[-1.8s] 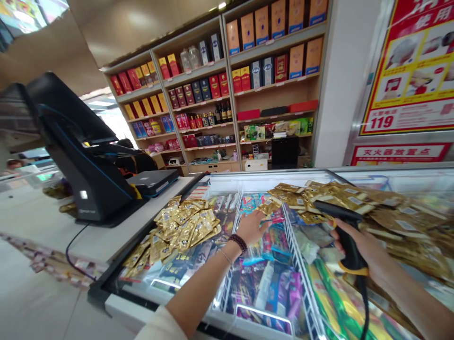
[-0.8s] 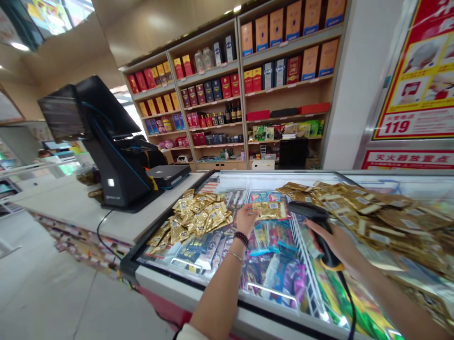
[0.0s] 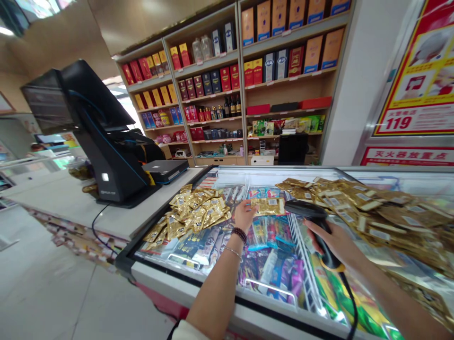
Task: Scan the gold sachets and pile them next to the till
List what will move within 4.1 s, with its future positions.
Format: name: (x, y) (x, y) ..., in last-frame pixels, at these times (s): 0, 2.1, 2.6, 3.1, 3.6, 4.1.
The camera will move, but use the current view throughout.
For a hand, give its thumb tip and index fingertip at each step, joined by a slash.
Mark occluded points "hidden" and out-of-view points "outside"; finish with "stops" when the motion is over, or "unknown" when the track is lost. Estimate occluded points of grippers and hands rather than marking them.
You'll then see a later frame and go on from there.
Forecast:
black and yellow barcode scanner: (317, 228) (406, 232) (346, 224) (316, 219) (307, 225) (308, 224)
gold sachet: hidden (359, 260) (282, 214) (267, 201) stops
left hand: (260, 205)/(254, 204) (361, 261)/(355, 238) (271, 216)/(271, 210) (257, 197)/(257, 198) (257, 194)/(257, 193) (255, 193)/(257, 193)
right hand: (301, 222)/(309, 235) (386, 217)/(392, 229) (333, 211)/(333, 218) (304, 208)/(305, 216) (294, 222)/(305, 238) (295, 222)/(307, 238)

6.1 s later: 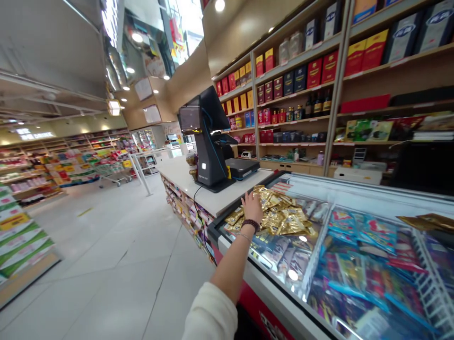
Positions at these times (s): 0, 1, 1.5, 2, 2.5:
gold sachet: hidden hidden hidden (402, 247) (376, 223)
left hand: (261, 203)/(263, 197) outside unknown

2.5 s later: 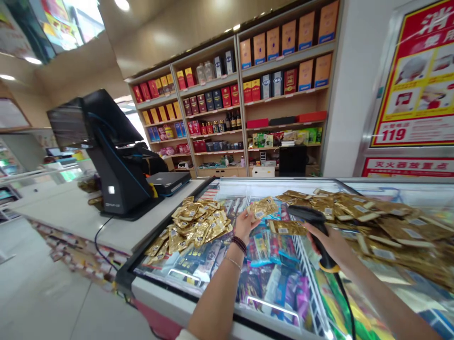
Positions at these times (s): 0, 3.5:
black and yellow barcode scanner: (317, 232) (327, 240)
gold sachet: (286, 228) (280, 218)
left hand: (257, 210)/(255, 210) (270, 218)/(271, 218)
right hand: (301, 224)/(312, 239) (312, 228)/(314, 236)

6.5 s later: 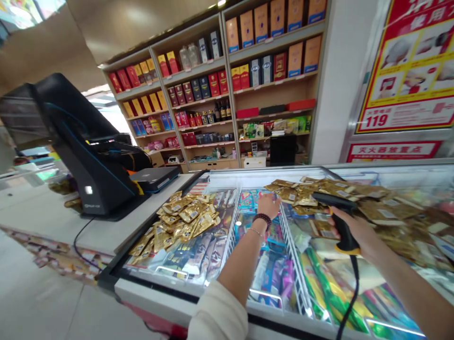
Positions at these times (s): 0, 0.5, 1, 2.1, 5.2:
black and yellow barcode scanner: (340, 220) (340, 219) (308, 224) (297, 233) (347, 230)
gold sachet: hidden (274, 191) (256, 206) (250, 208) hidden
left hand: (279, 198)/(275, 196) (279, 197)/(274, 193) (251, 207)/(253, 207) (239, 204)/(243, 205) (257, 206)/(256, 208)
right hand: (327, 208)/(329, 213) (328, 206)/(331, 211) (293, 213)/(297, 221) (281, 227)/(294, 242) (331, 216)/(332, 222)

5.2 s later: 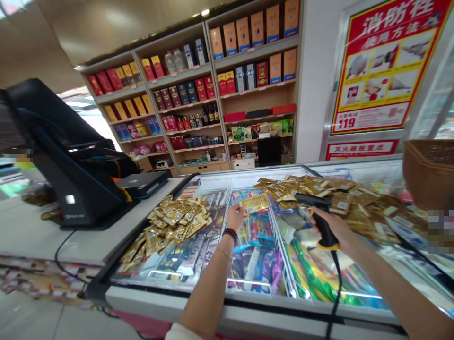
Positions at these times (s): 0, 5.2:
black and yellow barcode scanner: (321, 219) (264, 214)
left hand: (245, 204)/(245, 207) (225, 204)/(225, 204)
right hand: (308, 208)/(309, 214) (255, 217)/(264, 227)

